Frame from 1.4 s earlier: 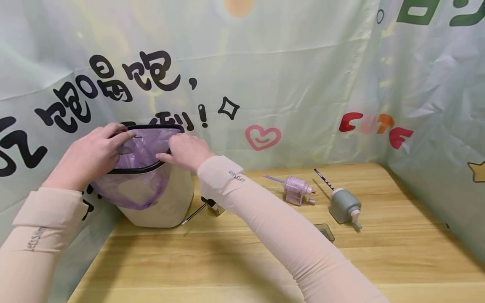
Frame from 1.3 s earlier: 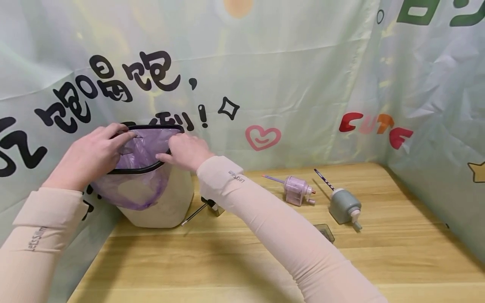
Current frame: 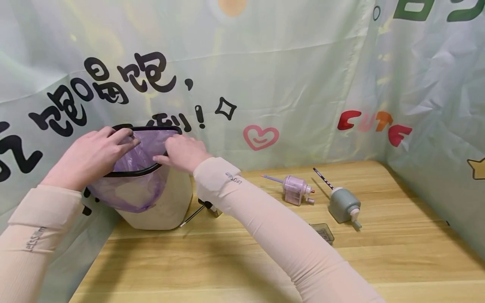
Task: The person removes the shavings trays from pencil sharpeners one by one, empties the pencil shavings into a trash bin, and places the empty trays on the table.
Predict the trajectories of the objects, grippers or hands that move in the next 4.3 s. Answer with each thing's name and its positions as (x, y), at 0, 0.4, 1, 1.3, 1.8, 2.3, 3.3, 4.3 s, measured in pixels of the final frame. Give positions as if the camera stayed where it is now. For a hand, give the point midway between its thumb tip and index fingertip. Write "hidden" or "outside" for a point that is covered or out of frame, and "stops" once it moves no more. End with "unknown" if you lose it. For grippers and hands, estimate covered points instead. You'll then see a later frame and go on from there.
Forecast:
translucent pinkish-brown shavings tray: (126, 138) (126, 138) (124, 138) (123, 138) hidden hidden (127, 146) (162, 139)
left hand: (131, 145) (131, 144) (130, 143) (128, 144) (124, 145) (123, 144) (130, 142) (161, 138)
right hand: (164, 158) (165, 159) (166, 160) (166, 159) (165, 160) (166, 157) (203, 153) (242, 151)

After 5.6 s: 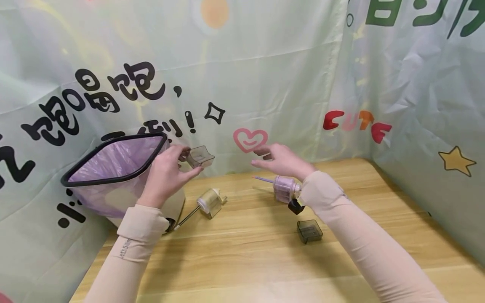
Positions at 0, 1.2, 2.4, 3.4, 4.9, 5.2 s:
translucent pinkish-brown shavings tray: (199, 157) (245, 182) (260, 198) (264, 198) (259, 200) (259, 200)
left hand: (198, 159) (245, 187) (261, 204) (266, 204) (226, 229) (214, 238)
right hand: (256, 158) (283, 166) (305, 174) (308, 178) (266, 178) (252, 178)

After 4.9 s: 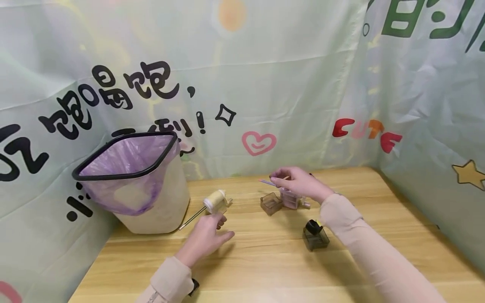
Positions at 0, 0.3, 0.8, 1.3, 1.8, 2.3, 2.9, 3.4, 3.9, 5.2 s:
yellow pencil sharpener with black pencil: (216, 202) (216, 202) (216, 202) (216, 202) (215, 202) (214, 204) (216, 206) (221, 210) (223, 209) (228, 205)
translucent yellowish shavings tray: (218, 210) (218, 210) (218, 210) (218, 210) (216, 211) (216, 213) (217, 216) (221, 222) (221, 221) (224, 219)
left hand: (233, 230) (221, 239) (208, 244) (203, 246) (199, 250) (192, 253) (189, 256) (189, 255) (190, 248) (204, 224)
right hand: (275, 180) (261, 180) (238, 184) (225, 190) (220, 199) (217, 201) (220, 207) (223, 211) (225, 212) (230, 205)

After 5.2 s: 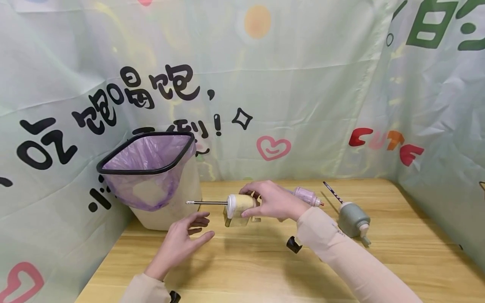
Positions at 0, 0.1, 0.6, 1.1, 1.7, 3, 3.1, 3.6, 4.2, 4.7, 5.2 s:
yellow pencil sharpener with black pencil: (241, 207) (241, 207) (242, 207) (245, 210) (250, 212) (256, 216) (256, 216) (251, 214) (248, 214) (245, 213) (243, 213)
translucent yellowish shavings tray: (236, 221) (237, 220) (238, 222) (241, 224) (245, 226) (251, 231) (250, 231) (247, 229) (245, 228) (242, 228) (240, 229)
left hand: (216, 225) (218, 223) (225, 218) (232, 218) (238, 221) (248, 226) (247, 226) (243, 225) (240, 224) (237, 223) (235, 224)
right hand: (243, 207) (243, 207) (245, 208) (248, 211) (253, 213) (258, 219) (257, 218) (254, 216) (251, 215) (249, 214) (247, 214)

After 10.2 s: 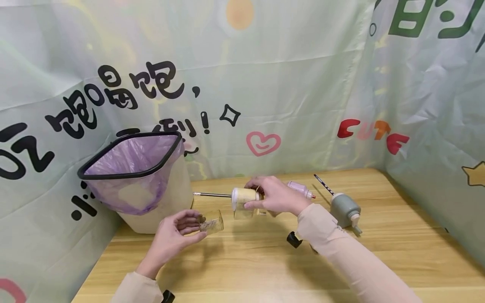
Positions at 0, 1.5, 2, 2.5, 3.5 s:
yellow pencil sharpener with black pencil: (246, 201) (246, 216) (241, 225) stops
translucent yellowish shavings tray: (211, 223) (169, 200) (133, 183) (105, 164) (107, 157)
left hand: (207, 226) (164, 204) (127, 189) (97, 169) (105, 157)
right hand: (247, 200) (249, 215) (228, 190) (177, 160) (167, 159)

